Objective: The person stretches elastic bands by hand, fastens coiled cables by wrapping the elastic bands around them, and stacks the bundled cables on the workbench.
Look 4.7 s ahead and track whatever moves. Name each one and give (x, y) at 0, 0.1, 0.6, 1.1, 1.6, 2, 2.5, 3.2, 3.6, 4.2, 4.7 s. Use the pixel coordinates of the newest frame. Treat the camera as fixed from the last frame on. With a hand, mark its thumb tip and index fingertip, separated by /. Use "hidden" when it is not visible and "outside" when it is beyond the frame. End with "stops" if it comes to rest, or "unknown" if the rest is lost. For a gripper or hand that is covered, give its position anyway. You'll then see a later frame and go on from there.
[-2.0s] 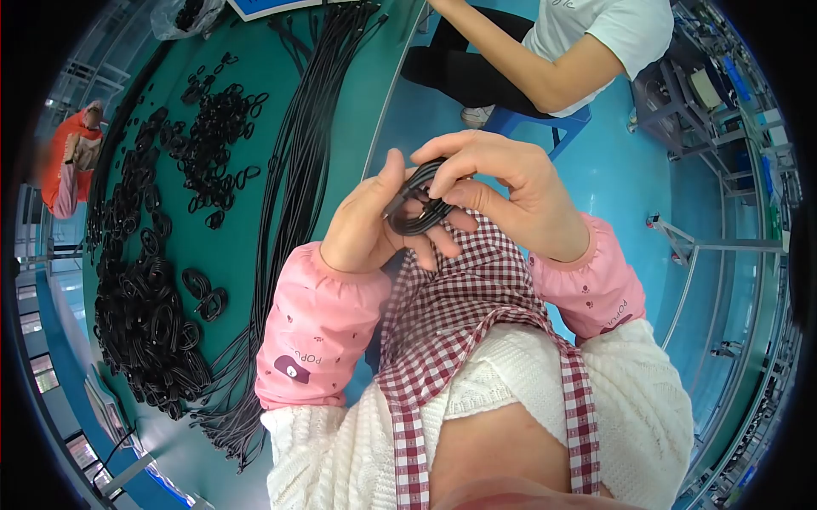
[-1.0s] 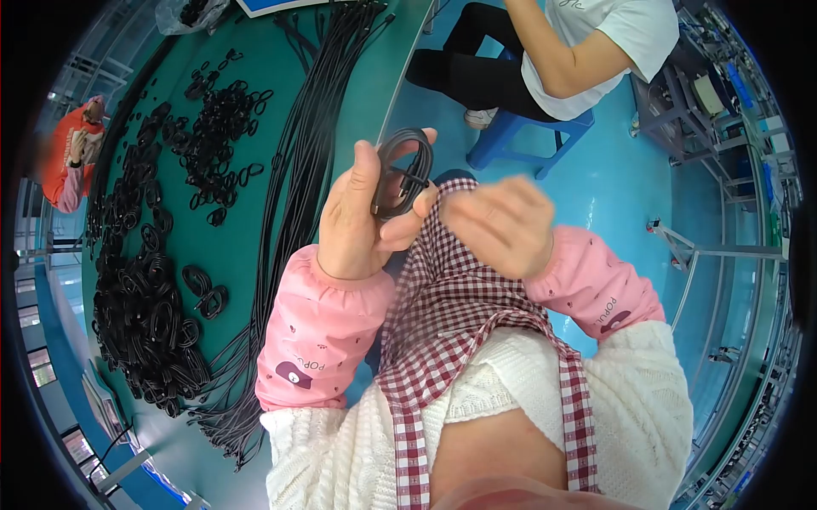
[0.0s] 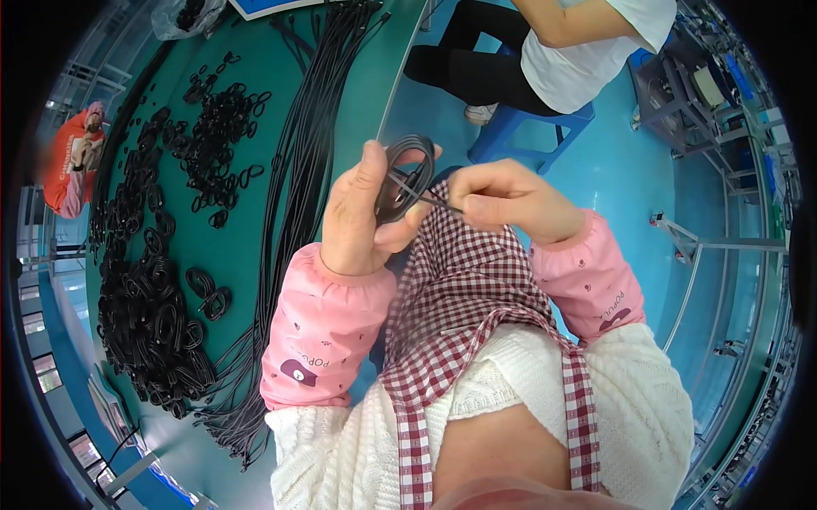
coiled black cable: (405, 178) (410, 177) (403, 179) (407, 180) (421, 199) (419, 199) (431, 245) (402, 218) (65, 317) hidden hidden
black elastic band: (425, 195) (438, 188) (404, 179) (406, 180) (422, 197) (413, 202) hidden hidden hidden hidden hidden
left hand: (366, 139)/(431, 155) (367, 138)/(434, 153) (352, 137)/(427, 149) (333, 141)/(430, 150) (434, 243)/(405, 159) (391, 197)/(409, 179) (416, 228)/(405, 250) (394, 203)/(410, 157) (67, 307)/(54, 298) (145, 168)/(145, 151) (254, 93)/(253, 88)
right hand: (468, 206)/(464, 214) (483, 212)/(474, 215) (466, 176)/(455, 171) (441, 170)/(424, 136) (455, 188)/(429, 168) (448, 199)/(432, 166) (453, 225)/(428, 201) (430, 223)/(406, 199) (380, 208)/(352, 189) (374, 210)/(361, 190) (410, 179)/(400, 165)

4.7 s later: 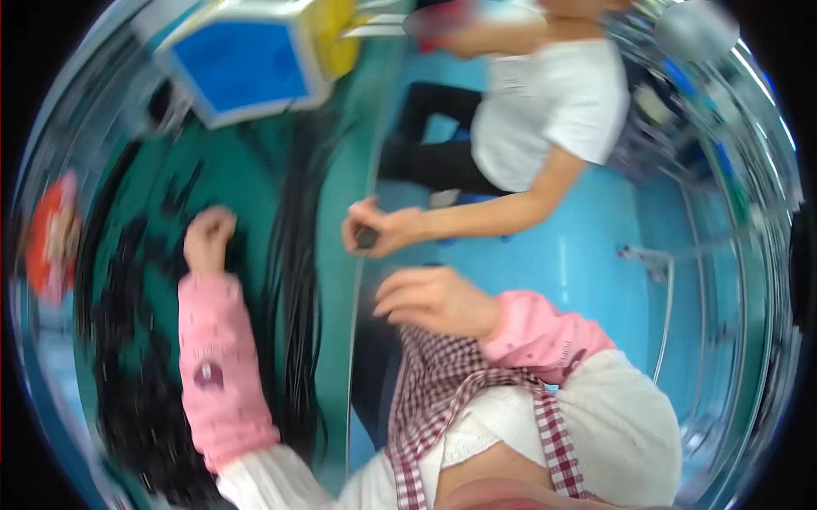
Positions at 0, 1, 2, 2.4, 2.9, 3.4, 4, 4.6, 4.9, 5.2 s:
coiled black cable: (366, 237) (366, 237) (366, 237) (406, 262) (458, 294) (431, 313) (432, 319) (402, 330) (398, 327) (396, 327)
black elastic band: hidden (450, 405) (458, 287) (462, 302) (469, 330) (456, 335) (442, 341) (415, 360) (411, 360) hidden
left hand: (231, 221)/(229, 215) (426, 404)/(427, 406) (431, 295)/(421, 298) (471, 256)/(466, 256) (465, 344)/(460, 288) (444, 364)/(425, 315) (442, 366)/(435, 317) (384, 328)/(423, 304) (382, 335)/(418, 306) (379, 327)/(411, 310)
right hand: (397, 321)/(386, 311) (459, 411)/(455, 403) (485, 290)/(488, 287) (492, 268)/(482, 253) (476, 305)/(455, 293) (446, 345)/(434, 318) (449, 333)/(438, 315) (437, 364)/(443, 355) (433, 359)/(436, 353) (416, 369)/(422, 363)

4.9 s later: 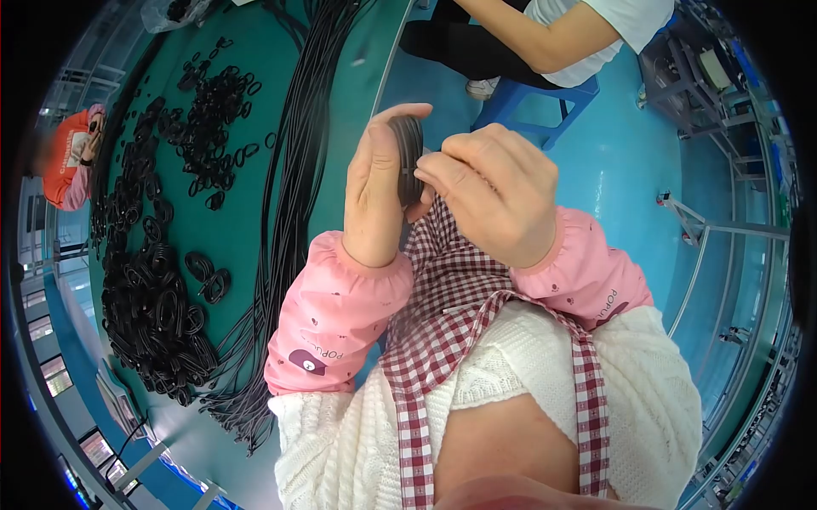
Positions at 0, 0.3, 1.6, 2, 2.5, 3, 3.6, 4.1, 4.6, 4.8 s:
black elastic band: hidden hidden hidden hidden hidden hidden (465, 192) (452, 140) (478, 47) (498, 46)
left hand: (374, 121)/(428, 115) (374, 117)/(420, 120) (127, 345)/(118, 343) (202, 181)/(202, 169) (277, 129)/(278, 127) (433, 148)/(436, 124) (427, 170)/(442, 162) (405, 141)/(414, 157) (450, 46)/(436, 62) (466, 48)/(467, 67)
right hand: (439, 175)/(441, 160) (415, 187)/(424, 180) (419, 167)/(420, 161) (391, 182)/(390, 177) (374, 147)/(361, 129) (440, 154)/(430, 137) (481, 214)/(493, 192) (500, 143)/(519, 142) (504, 47)/(515, 54) (521, 61)/(526, 46)

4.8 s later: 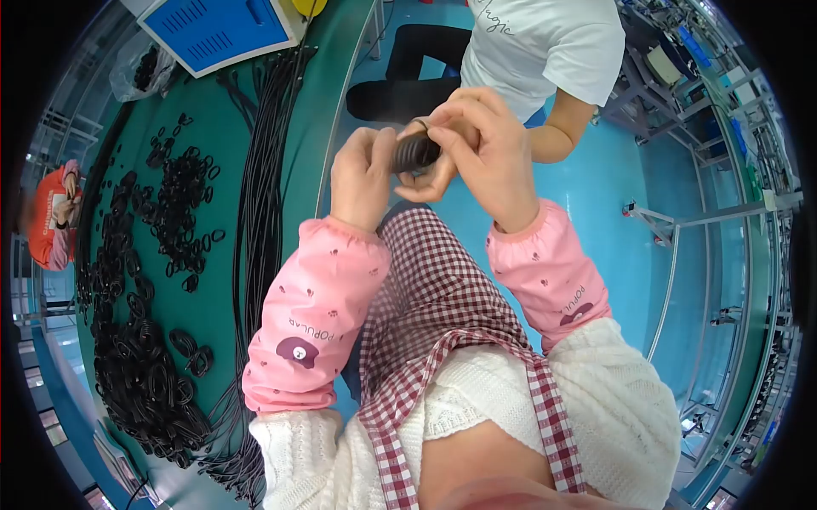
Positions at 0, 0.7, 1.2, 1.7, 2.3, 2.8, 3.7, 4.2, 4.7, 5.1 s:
coiled black cable: (415, 152) (395, 185) (367, 236) (377, 255) (380, 250) (356, 242) (339, 252) (332, 247) (327, 249) (329, 241)
black elastic band: (417, 124) (395, 188) (361, 247) (375, 249) (376, 248) (353, 239) (340, 252) (326, 253) (327, 259) (325, 252)
left hand: (389, 129)/(394, 146) (346, 192)/(330, 148) (333, 231)/(383, 244) (358, 259)/(357, 240) (336, 250)/(345, 247) (308, 213)/(374, 196) (282, 220)/(343, 206) (279, 225)/(341, 201) stops
right hand: (437, 139)/(441, 121) (404, 166)/(393, 142) (368, 235)/(347, 200) (385, 231)/(357, 209) (392, 233)/(366, 211) (366, 227)/(358, 200) (390, 247)/(388, 247) (352, 252)/(356, 246) (382, 227)/(370, 238) (348, 257)/(353, 243)

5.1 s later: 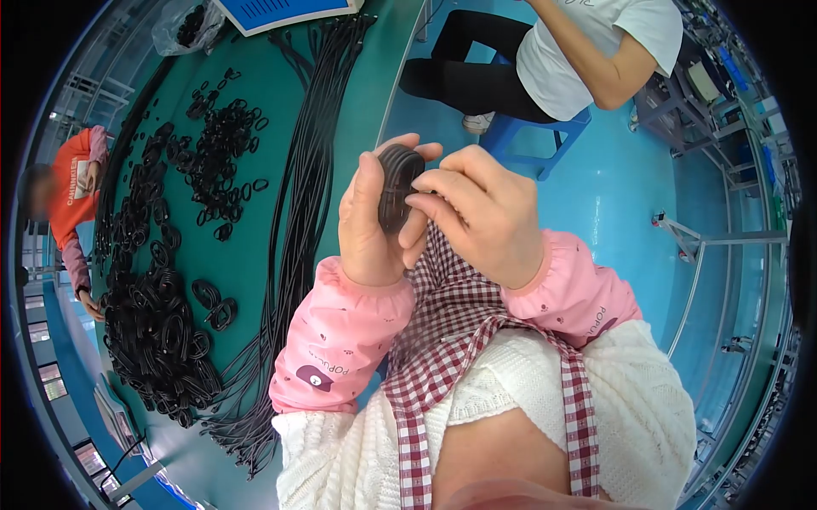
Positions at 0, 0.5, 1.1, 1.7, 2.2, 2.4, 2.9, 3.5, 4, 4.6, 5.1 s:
coiled black cable: (398, 186) (407, 199) (399, 188) (415, 186) (380, 171) (385, 175) (390, 184) (376, 186) (343, 212) (109, 341) hidden
black elastic band: (398, 193) (410, 204) (403, 187) (437, 195) (419, 208) (425, 203) (416, 209) (378, 196) hidden hidden hidden
left hand: (352, 153)/(413, 143) (365, 159)/(429, 151) (343, 152)/(422, 140) (454, 212)/(438, 140) (334, 157)/(404, 131) (330, 157)/(413, 136) (326, 160)/(423, 143) (298, 163)/(412, 138) (384, 239)/(316, 157) (113, 328)/(99, 332) (187, 232)/(182, 224)
right hand: (421, 201)/(431, 185) (446, 177)/(450, 213) (450, 187)/(454, 176) (437, 205)/(441, 198) (460, 241)/(461, 230) (469, 231)/(469, 220) (458, 238)/(459, 224) (467, 161)/(452, 154) (382, 189)/(376, 178) (334, 194)/(328, 188) (257, 227)/(255, 221)

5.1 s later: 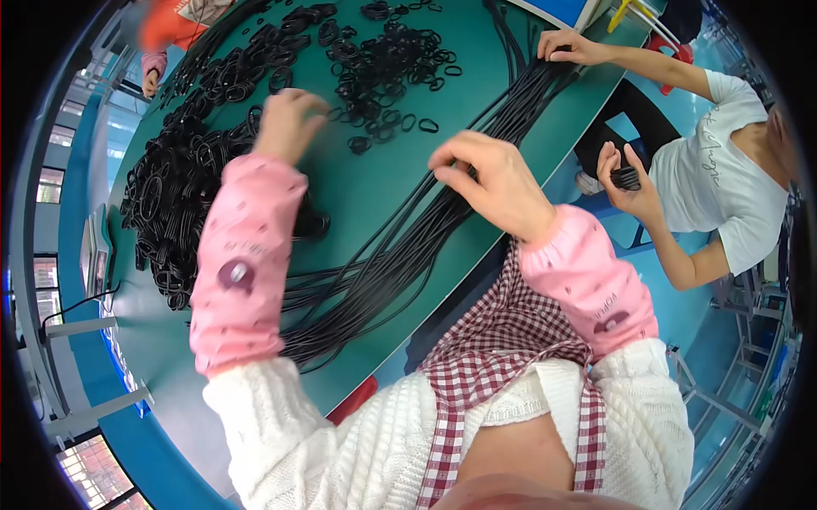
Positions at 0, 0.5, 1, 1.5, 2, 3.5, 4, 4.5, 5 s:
coiled black cable: (625, 178) (625, 178) (625, 178) (625, 178) (625, 178) (641, 204) (645, 241) (625, 239) (633, 256)
black elastic band: hidden hidden hidden (427, 126) (651, 282) hidden hidden hidden hidden
left hand: (318, 118)/(317, 108) (331, 110)/(332, 112) (340, 125)/(341, 116) (415, 133)/(418, 135) (638, 262)/(641, 263) (633, 179)/(633, 174) (659, 199)/(659, 208) (628, 177)/(643, 200) (634, 193)/(645, 246)
right hand: (449, 173)/(448, 166) (493, 206)/(491, 197) (429, 113)/(430, 109) (457, 144)/(451, 124) (671, 281)/(663, 284) (658, 207)/(659, 189) (667, 226)/(668, 198) (627, 286)/(642, 271) (651, 264)/(669, 255)

